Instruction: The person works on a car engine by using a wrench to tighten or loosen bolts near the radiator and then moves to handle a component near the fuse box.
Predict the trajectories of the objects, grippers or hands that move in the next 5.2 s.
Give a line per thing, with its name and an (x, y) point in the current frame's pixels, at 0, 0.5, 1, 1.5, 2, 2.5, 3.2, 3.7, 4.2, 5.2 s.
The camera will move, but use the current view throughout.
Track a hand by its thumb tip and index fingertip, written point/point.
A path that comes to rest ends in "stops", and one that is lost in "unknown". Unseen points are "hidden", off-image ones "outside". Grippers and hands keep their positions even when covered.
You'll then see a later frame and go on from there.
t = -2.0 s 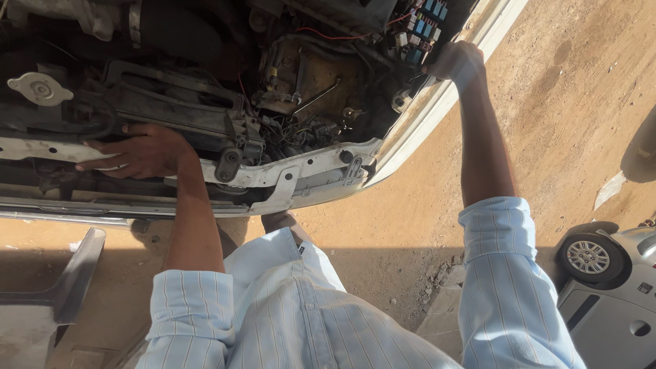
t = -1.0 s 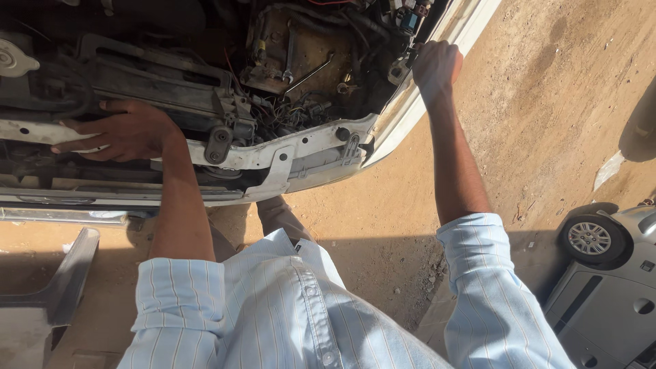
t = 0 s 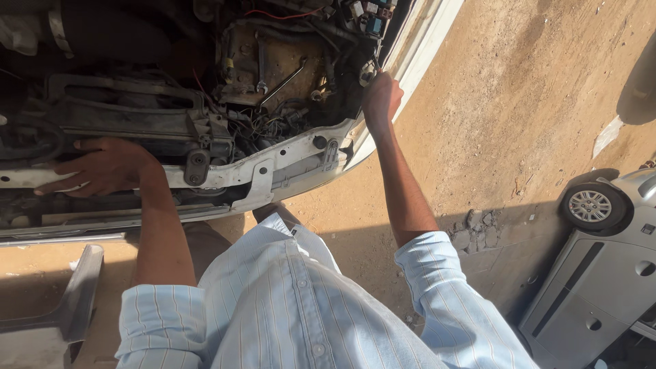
silver combination wrench: (376, 65) (373, 62) (372, 62) (386, 53) (387, 50) (373, 93) (392, 14) (383, 9) hidden hidden
left hand: (71, 143)/(43, 171) (82, 145)/(57, 171) (85, 147)/(56, 174) (80, 143)/(52, 169) (70, 142)/(41, 170) (65, 140)/(38, 167) (56, 136)/(25, 165) (48, 137)/(14, 163) (44, 141)/(13, 168) (26, 142)/outside
right hand: (377, 71)/(373, 83) (376, 68)/(372, 74) (374, 64)/(377, 77) (392, 58)/(399, 69) (403, 36)/(407, 40) (390, 92)/(375, 98) (400, 14)/(391, 17) (395, 10)/(383, 7) outside (388, 10)/(377, 22)

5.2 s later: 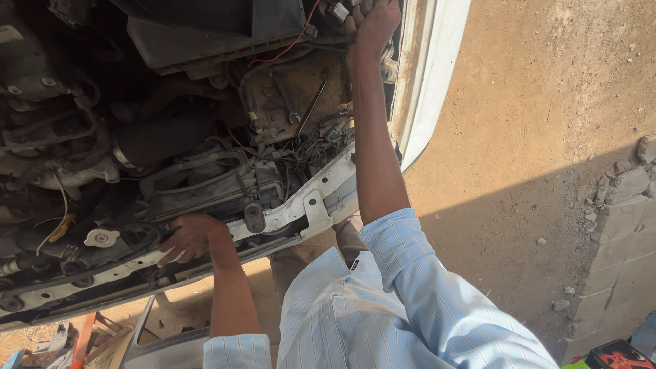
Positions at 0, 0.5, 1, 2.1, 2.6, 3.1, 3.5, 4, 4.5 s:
black plastic air filter housing: (213, 29) (213, 29) (213, 29) (148, 2) outside outside outside outside outside
left hand: (169, 228)/(161, 252) (164, 228)/(157, 252) (162, 233)/(154, 257) outside/(59, 10) (40, 7)/(30, 6) (65, 7)/(39, 11) (77, 13)/(41, 9) outside outside/(12, 2)
right hand: outside/(378, 9) outside/(396, 16) outside/(388, 11) outside outside/(392, 5) outside/(394, 9) outside/(389, 9) outside/(397, 8) outside

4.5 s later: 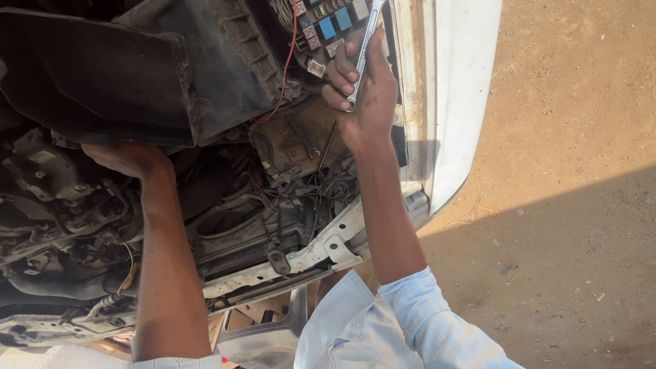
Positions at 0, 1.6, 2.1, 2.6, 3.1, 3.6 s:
silver combination wrench: (364, 51) hidden hidden hidden hidden (295, 32)
black plastic air filter housing: (149, 72) (160, 89) (161, 80) (163, 86) (165, 90) (161, 83)
left hand: (94, 129)/(91, 126) (92, 141)/(83, 139) (78, 144)/(75, 133) (83, 152)/(76, 137) (85, 157)/(79, 145) (86, 150)/(72, 146)

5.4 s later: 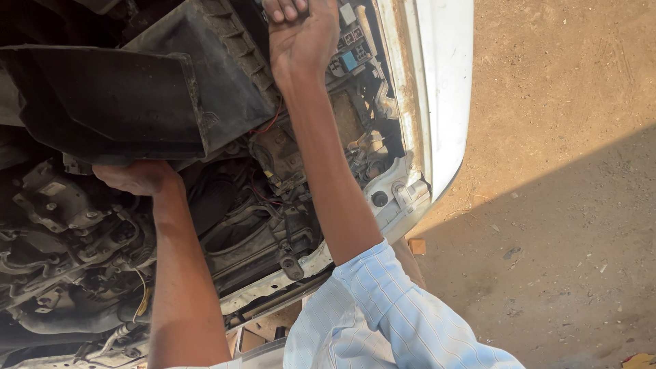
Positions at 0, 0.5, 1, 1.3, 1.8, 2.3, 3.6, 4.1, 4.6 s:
silver combination wrench: hidden hidden hidden (365, 25) outside hidden hidden hidden hidden
black plastic air filter housing: (154, 92) (149, 89) (144, 85) (141, 84) (166, 86) (161, 87) (148, 89) (149, 90) (154, 91)
left hand: (117, 139)/(104, 148) (100, 144)/(102, 145) (86, 143)/(96, 139) (81, 147)/(97, 134) (115, 144)/(114, 150) (114, 149)/(115, 151) (96, 159)/(103, 148) (98, 161)/(102, 155) (105, 155)/(106, 152)

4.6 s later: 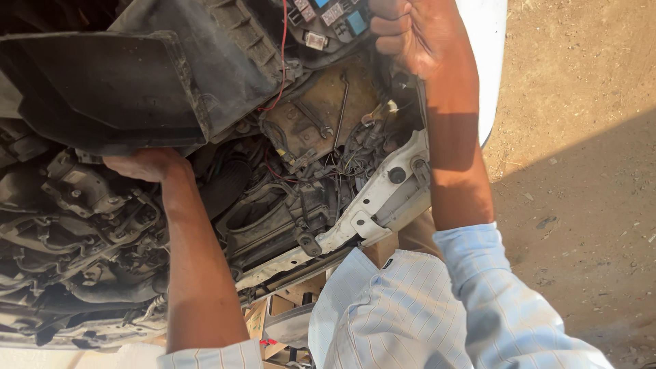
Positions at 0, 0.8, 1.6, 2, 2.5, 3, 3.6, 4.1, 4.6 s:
black plastic air filter housing: (152, 70) (143, 70) (138, 64) (149, 71) (150, 63) (149, 70) (158, 64) (151, 71) (150, 77)
left hand: (111, 139)/(114, 135) (103, 147)/(112, 135) (102, 145)/(114, 134) (106, 138)/(119, 125) (111, 139)/(121, 130) (111, 139)/(130, 125) (115, 135)/(126, 132) (109, 147)/(121, 135) (115, 144)/(131, 128)

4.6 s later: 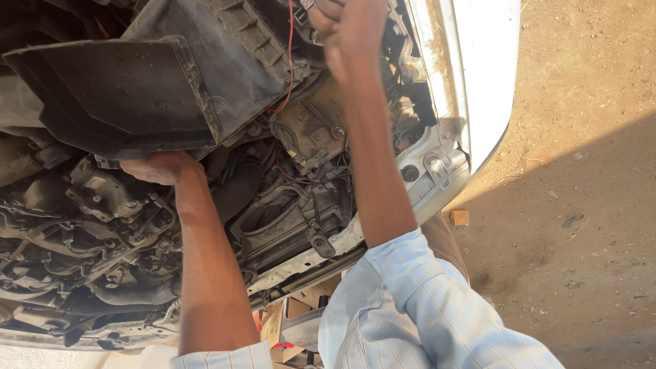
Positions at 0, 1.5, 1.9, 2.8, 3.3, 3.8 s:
left hand: (125, 141)/(141, 125) (121, 143)/(134, 132) (121, 143)/(126, 131) (123, 146)/(128, 138) stops

